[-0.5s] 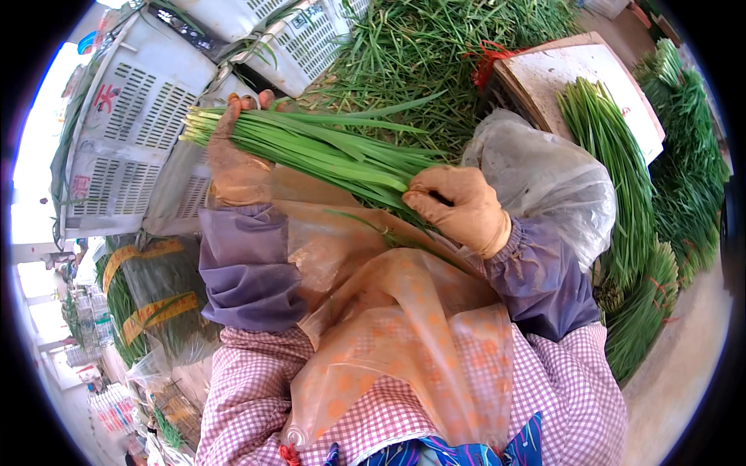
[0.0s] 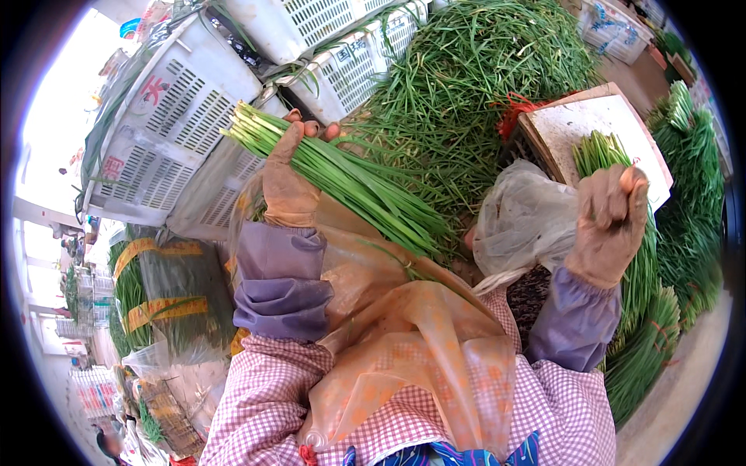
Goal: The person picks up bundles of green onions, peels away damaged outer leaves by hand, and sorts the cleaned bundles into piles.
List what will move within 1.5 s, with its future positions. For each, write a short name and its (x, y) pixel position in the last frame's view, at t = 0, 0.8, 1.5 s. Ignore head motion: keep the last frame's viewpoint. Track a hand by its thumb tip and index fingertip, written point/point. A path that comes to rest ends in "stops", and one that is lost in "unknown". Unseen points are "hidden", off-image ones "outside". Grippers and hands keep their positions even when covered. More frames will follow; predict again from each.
bunch of green onions: (338, 177) (359, 188) (378, 185)
left hand: (299, 129)/(299, 117) (348, 143)/(347, 125) (388, 154)/(384, 131)
right hand: (593, 181)/(597, 171) (457, 175)/(453, 154) (492, 155)/(486, 141)

